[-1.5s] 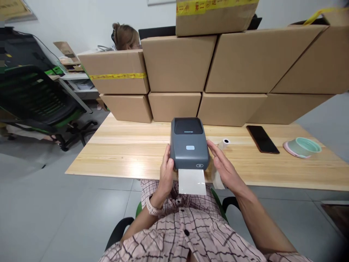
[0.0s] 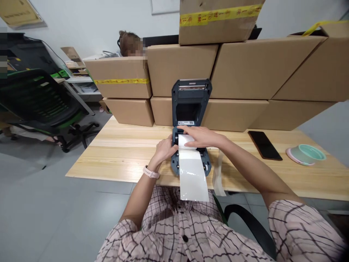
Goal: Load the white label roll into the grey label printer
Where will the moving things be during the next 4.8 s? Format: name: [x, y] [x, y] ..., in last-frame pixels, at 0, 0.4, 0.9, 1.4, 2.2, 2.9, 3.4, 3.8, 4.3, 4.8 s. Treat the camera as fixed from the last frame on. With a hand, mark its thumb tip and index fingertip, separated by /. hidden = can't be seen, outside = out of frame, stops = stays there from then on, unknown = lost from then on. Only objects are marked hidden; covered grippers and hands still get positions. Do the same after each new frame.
grey label printer: [190, 132] [190, 132] [190, 132] [190, 132] [190, 132] [190, 132] [190, 132] [190, 132] [189, 149] [190, 148]
large white label roll: [187, 142] [197, 136] [211, 128] [209, 131] stops
small white paper roll with black core: [227, 150] [227, 150] [227, 150] [227, 149] [186, 146] [187, 149] stops
left hand: [175, 146]/[176, 138] [175, 147]/[177, 138] [175, 147]/[177, 138] [175, 147]/[178, 138] [175, 147]/[177, 136] [180, 144]/[175, 134] [181, 145]/[171, 134] [191, 175]/[167, 154] [182, 171]/[165, 153] [183, 164]/[167, 149]
right hand: [185, 145]/[177, 128] [201, 148]/[184, 119] [207, 131]/[206, 116] [230, 155]/[223, 143] [185, 156]/[179, 146] [188, 174]/[182, 163] [184, 179]/[181, 166] [224, 76]/[212, 75] [203, 163]/[193, 148] [202, 162]/[194, 149]

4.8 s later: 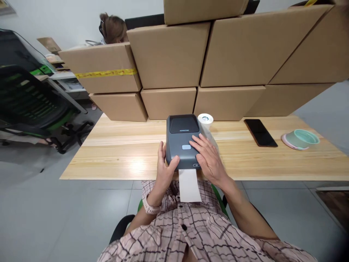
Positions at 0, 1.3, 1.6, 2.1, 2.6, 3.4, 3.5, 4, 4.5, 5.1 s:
grey label printer: [184, 142] [186, 130] [184, 125] stops
large white label roll: [205, 122] [205, 122] [205, 122] [205, 122] [205, 122] [205, 122] [205, 122] [204, 121] [182, 133] [182, 135]
small white paper roll with black core: [183, 142] [183, 142] [183, 142] [181, 142] [244, 136] [222, 135] stops
left hand: [178, 159]/[161, 144] [169, 144]/[165, 136] [176, 139]/[170, 128] [169, 141]/[161, 122] [169, 140]/[165, 123] [169, 140]/[165, 124] [169, 140]/[166, 124] [170, 140]/[165, 123] [169, 140]/[164, 124] [169, 139]/[168, 126]
right hand: [196, 155]/[188, 143] [205, 130]/[206, 106] [191, 106]/[192, 93] [179, 142]/[174, 141] [240, 142]/[239, 133] [221, 139]/[214, 130] [225, 133]/[218, 120] [205, 126]/[199, 117] [180, 143]/[175, 131] [184, 170]/[174, 154]

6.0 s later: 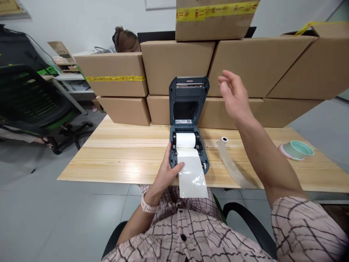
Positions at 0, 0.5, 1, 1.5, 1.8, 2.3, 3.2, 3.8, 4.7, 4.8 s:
grey label printer: [188, 130] [189, 143] [187, 147] [188, 147] [188, 130] stops
large white label roll: [186, 140] [186, 140] [186, 140] [186, 140] [186, 140] [186, 140] [186, 140] [185, 142] [207, 130] [207, 130]
left hand: [183, 161]/[171, 142] [169, 156]/[160, 142] [180, 155]/[166, 140] [164, 159]/[162, 150] [167, 162]/[164, 152] [171, 169]/[167, 152] [173, 146]/[171, 133] stops
right hand: [219, 81]/[217, 72] [211, 150]/[198, 134] [204, 168]/[196, 156] [191, 161]/[186, 152] [202, 167]/[195, 151] [212, 167]/[208, 150] [195, 103]/[206, 76] [189, 150]/[171, 126] [220, 130]/[216, 117] [227, 137]/[221, 125]

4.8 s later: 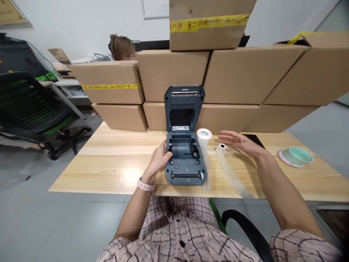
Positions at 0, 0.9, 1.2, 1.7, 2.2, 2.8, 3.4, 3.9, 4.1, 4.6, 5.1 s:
grey label printer: [185, 138] [185, 138] [185, 138] [185, 138] [185, 138] [185, 138] [185, 138] [185, 137] [186, 145] [184, 156] [185, 157]
small white paper roll with black core: [221, 148] [182, 154] stops
left hand: [170, 154]/[171, 139] [170, 154]/[170, 139] [173, 151]/[169, 140] [174, 150]/[169, 140] [174, 150]/[168, 140] [174, 150]/[168, 139] [179, 157]/[169, 139] [182, 180]/[160, 155] [183, 185]/[159, 157] [181, 162]/[164, 143] [160, 172]/[156, 159]
right hand: [225, 144]/[218, 132] [181, 158]/[174, 146] [185, 176]/[180, 172] [181, 184]/[174, 168] [175, 189]/[176, 172] [187, 196]/[181, 182] [186, 207]/[181, 185] [219, 79]/[194, 82] [219, 113]/[197, 107] [197, 168]/[187, 154] [189, 163]/[181, 157]

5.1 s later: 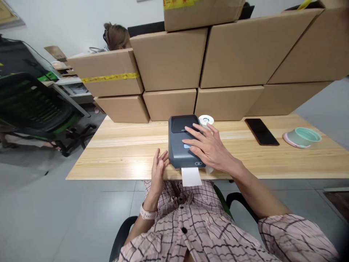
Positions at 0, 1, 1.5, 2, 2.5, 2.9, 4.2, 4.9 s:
grey label printer: [185, 141] [186, 135] [185, 124] stops
large white label roll: [206, 122] [206, 122] [206, 122] [206, 122] [206, 122] [206, 122] [196, 116] [183, 134]
small white paper roll with black core: [183, 140] [183, 140] [183, 140] [184, 139] [224, 134] [223, 137] hidden [217, 136]
left hand: [163, 158]/[158, 147] [171, 145]/[168, 135] [177, 140]/[170, 127] [174, 141]/[167, 124] stops
right hand: [189, 146]/[182, 142] [208, 130]/[203, 97] [195, 67]/[193, 53] [185, 138]/[179, 140] [222, 139]/[210, 128] [220, 141]/[216, 135] [193, 133]/[185, 121] [185, 160]/[177, 149]

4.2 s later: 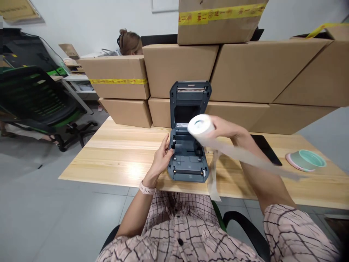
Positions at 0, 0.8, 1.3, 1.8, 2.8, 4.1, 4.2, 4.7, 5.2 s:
grey label printer: [189, 135] [189, 135] [189, 135] [189, 135] [188, 153] [189, 153] [189, 153] [189, 153] [189, 138]
large white label roll: [202, 128] [186, 145] stops
left hand: [174, 149]/[169, 133] [174, 149]/[170, 134] [184, 154]/[174, 136] unknown
right hand: [197, 145]/[189, 132] [186, 173]/[178, 159] [180, 199]/[175, 166] [214, 138]/[211, 123] [204, 179]/[196, 156] [206, 175]/[207, 157] [207, 175]/[207, 157] [210, 176]/[210, 156] [203, 119]/[216, 93]

